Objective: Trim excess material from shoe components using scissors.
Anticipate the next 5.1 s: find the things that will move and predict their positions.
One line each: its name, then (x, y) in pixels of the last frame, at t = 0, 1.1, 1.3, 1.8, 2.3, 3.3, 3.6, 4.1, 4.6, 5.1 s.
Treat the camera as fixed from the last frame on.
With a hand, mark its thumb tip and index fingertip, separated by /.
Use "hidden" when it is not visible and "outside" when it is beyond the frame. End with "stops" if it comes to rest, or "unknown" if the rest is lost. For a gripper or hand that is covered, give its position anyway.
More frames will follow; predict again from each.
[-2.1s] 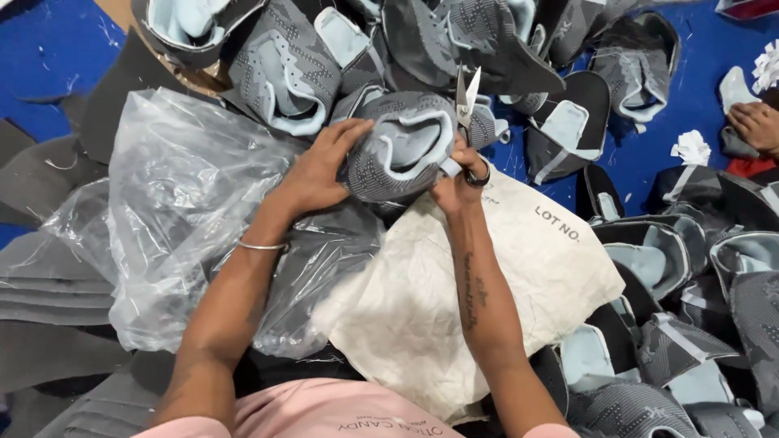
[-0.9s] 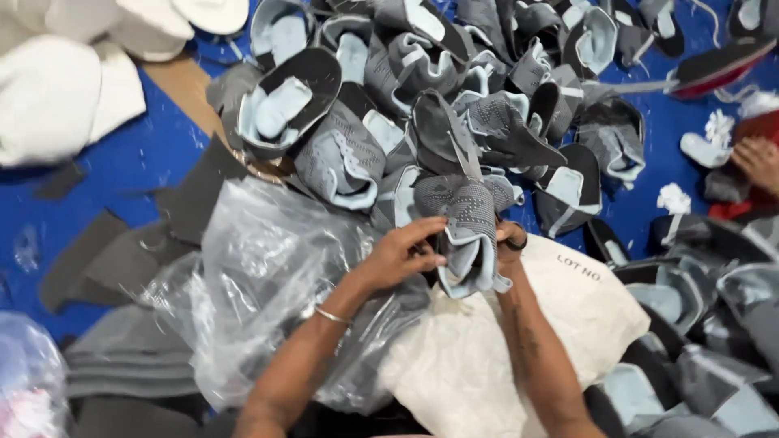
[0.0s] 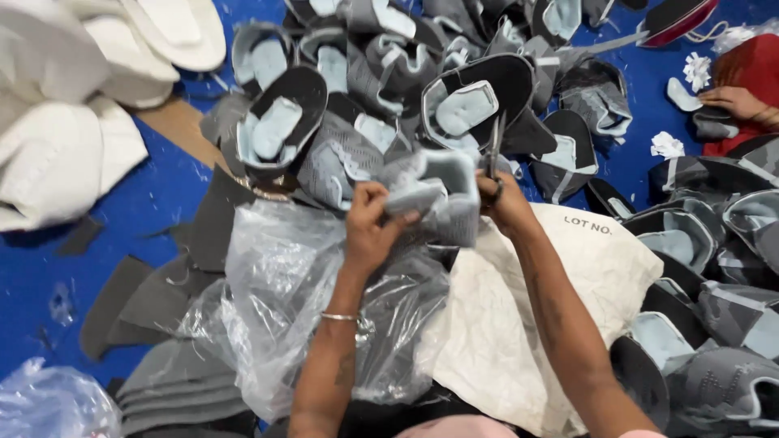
metal scissors with black handles: (493, 164) (454, 250) (460, 244) (458, 249) (467, 241) (458, 251) (455, 253) (471, 249) (468, 247) (458, 249)
gray knit shoe upper with light blue tongue: (428, 197) (413, 220) (416, 219) (416, 223) (419, 224) (417, 244) (411, 244) stops
left hand: (415, 215)/(398, 204) (377, 201)/(389, 192) (379, 203)/(390, 194) (382, 205)/(394, 202) (385, 207)/(396, 208) (389, 216)/(396, 223) (389, 216)/(398, 219) (388, 215)/(395, 219) (385, 214)/(395, 217) (384, 214)/(397, 210)
right hand: (476, 178)/(470, 180) (462, 268)/(470, 250) (462, 270)/(471, 248) (463, 276)/(460, 252) (471, 260)/(469, 242) (458, 274)/(471, 253) (461, 275)/(470, 252) (468, 269)/(486, 254) (470, 261)/(488, 246) (458, 269)/(472, 247)

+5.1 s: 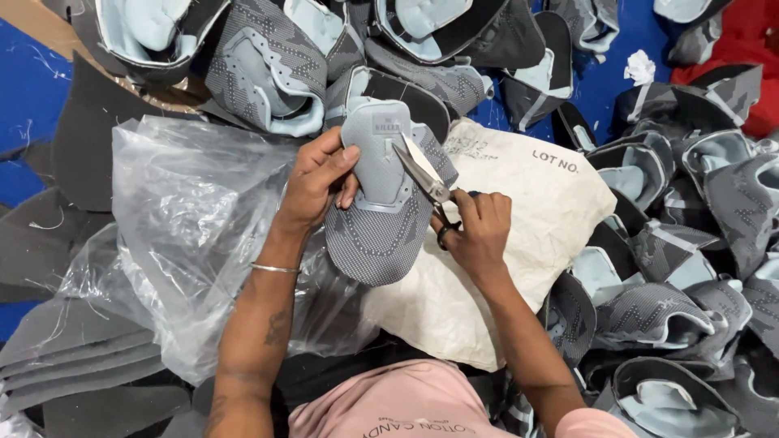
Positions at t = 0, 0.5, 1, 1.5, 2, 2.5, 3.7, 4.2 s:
metal scissors with black handles: (436, 192) (445, 195) (433, 189) (438, 203) (432, 194) (432, 189) (487, 130) (451, 128)
gray knit shoe upper with light blue tongue: (383, 191) (380, 193) (382, 195) (376, 192) (376, 192) (376, 184) (406, 159) (403, 188)
left hand: (354, 149)/(371, 143) (353, 150)/(370, 148) (354, 152)/(370, 148) (354, 147)/(366, 150) (357, 150)/(365, 158) (354, 144)/(360, 153) (325, 129)/(298, 97) (372, 168)/(364, 131)
right hand: (432, 214)/(454, 193) (443, 208)/(469, 195) (427, 210)/(452, 188) (434, 221)/(458, 204) (431, 217)/(451, 193) (441, 214)/(450, 201) (447, 167)/(432, 136) (427, 185)/(406, 157)

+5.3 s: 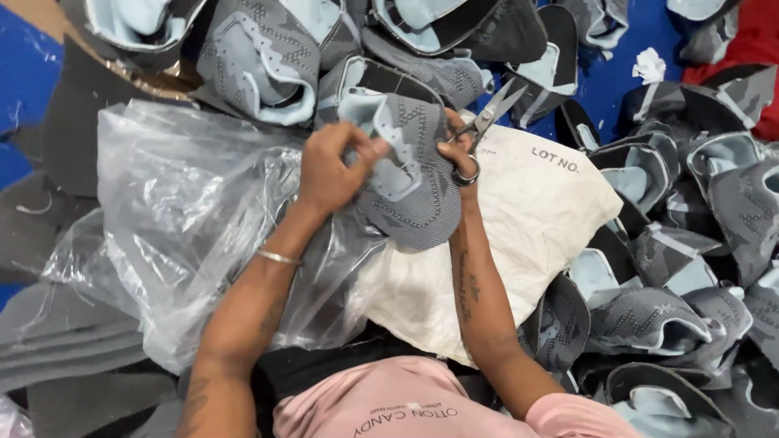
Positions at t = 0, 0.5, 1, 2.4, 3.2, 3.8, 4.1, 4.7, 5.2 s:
metal scissors with black handles: (478, 127) (470, 112) (476, 138) (400, 154) (378, 179) (374, 171) stops
gray knit shoe upper with light blue tongue: (404, 168) (396, 157) (415, 158) (302, 77) (318, 103) (332, 109) (328, 112) (334, 118) (325, 110)
left hand: (385, 150)/(368, 145) (255, 80)/(210, 44) (382, 175)/(373, 125) (300, 84)/(252, 27) (284, 78)/(255, 33) (301, 94)/(279, 46) (302, 95)/(280, 47) (305, 100)/(284, 52) (296, 93)/(275, 50)
right hand: (445, 146)/(436, 109) (434, 144)/(424, 117) (436, 138)/(430, 118) (389, 200)/(366, 174) (421, 191)/(352, 212) (414, 184)/(345, 202) (383, 206)/(349, 210) (385, 204)/(363, 205) (393, 189)/(354, 204)

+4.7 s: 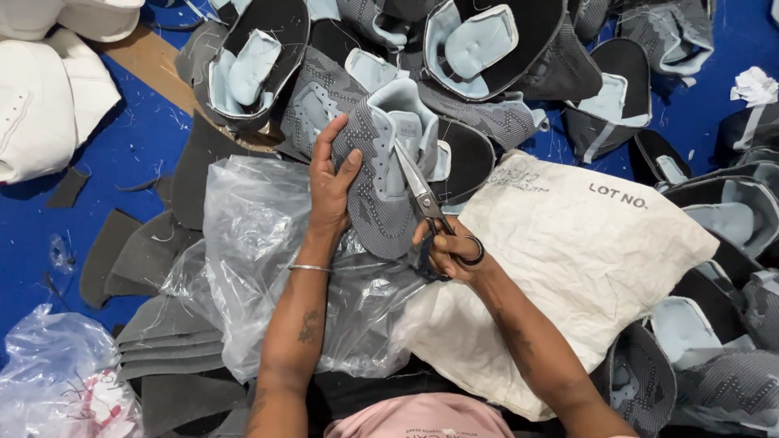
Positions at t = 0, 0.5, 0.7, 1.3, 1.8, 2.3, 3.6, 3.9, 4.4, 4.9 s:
metal scissors with black handles: (427, 207) (421, 206) (419, 204) (445, 186) (433, 181) (438, 185) (495, 218) (487, 194) (473, 175) (467, 177)
gray knit shoe upper with light blue tongue: (386, 164) (379, 159) (376, 153) (373, 168) (377, 165) (378, 164) (440, 181) (434, 178) (426, 179) (416, 168)
left hand: (360, 152)/(344, 117) (353, 147)/(338, 117) (352, 147)/(335, 116) (357, 159)/(335, 119) (366, 163)/(345, 126) (367, 163)/(349, 128) (397, 179)/(378, 143) (404, 186)/(408, 159) (394, 172)/(386, 176) (385, 171)/(380, 166)
right hand: (437, 238)/(418, 240) (442, 224)/(408, 239) (442, 227)/(416, 240) (432, 201)/(456, 182) (428, 199)/(449, 175) (438, 206)/(449, 183) (473, 199)/(451, 172) (451, 211)/(443, 171) (443, 210)/(436, 174) (440, 211)/(438, 183)

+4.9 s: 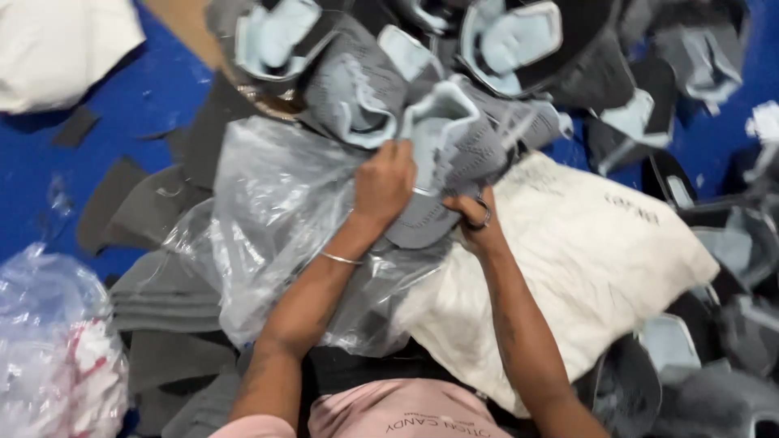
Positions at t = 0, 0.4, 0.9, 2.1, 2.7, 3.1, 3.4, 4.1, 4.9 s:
metal scissors with black handles: (489, 176) (492, 178) (506, 190) (432, 209) (448, 201) (451, 221) (431, 208) (536, 178) (487, 172)
gray knit shoe upper with light blue tongue: (441, 161) (440, 167) (450, 174) (406, 139) (391, 134) (387, 135) (372, 132) (442, 152) (388, 121)
left hand: (410, 159)/(406, 153) (364, 131)/(361, 116) (389, 144)/(401, 146) (360, 128)/(371, 114) (344, 124)/(358, 108) (336, 118)/(353, 103) (320, 118)/(339, 101) (422, 202)/(430, 170) (363, 170)/(364, 121)
right hand: (458, 207)/(459, 179) (455, 207)/(450, 173) (474, 214)/(456, 175) (462, 231)/(410, 234) (453, 233)/(435, 233) (428, 232)/(442, 213) (425, 226)/(447, 203) (480, 199)/(497, 180) (457, 195)/(470, 190)

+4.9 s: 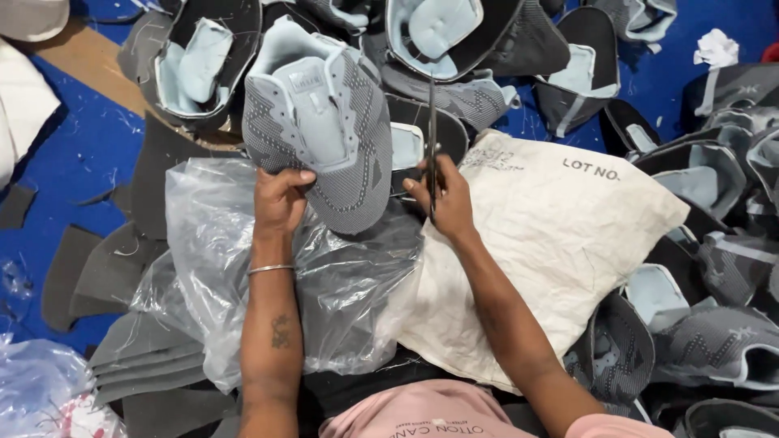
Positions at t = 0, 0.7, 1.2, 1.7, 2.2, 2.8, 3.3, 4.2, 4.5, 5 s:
metal scissors with black handles: (432, 152) (404, 174) (386, 186) (400, 149) (438, 139) (454, 134) (468, 124) (389, 138) (372, 179) (382, 161)
gray knit shoe upper with light blue tongue: (319, 124) (304, 133) outside (759, 260) stops
gray knit shoe upper with light blue eyelets: (278, 86) (278, 86) (278, 86) (278, 86) (326, 143) (376, 131) (288, 128) (232, 126) (235, 111) (251, 113)
shoe upper with black and light blue lining: (204, 63) (204, 63) (204, 63) (204, 63) (204, 63) (307, 85) (415, 77) (382, 77) (383, 72) (389, 73)
left hand: (307, 178)/(296, 130) (281, 165)/(267, 134) (558, 359)/(630, 333) (330, 123)/(277, 96) (319, 166)/(289, 102) (342, 135)/(345, 136) (311, 140)/(300, 128) (296, 136)/(286, 127) (294, 127)/(283, 121) (286, 125)/(273, 117)
right hand: (408, 181)/(421, 173) (400, 194)/(412, 185) (386, 204)/(394, 187) (388, 182)/(403, 171) (416, 157)/(421, 150) (459, 141)/(433, 133) (452, 151)/(436, 145) (383, 158)/(388, 165) (383, 184)/(362, 196) (379, 176)/(374, 179)

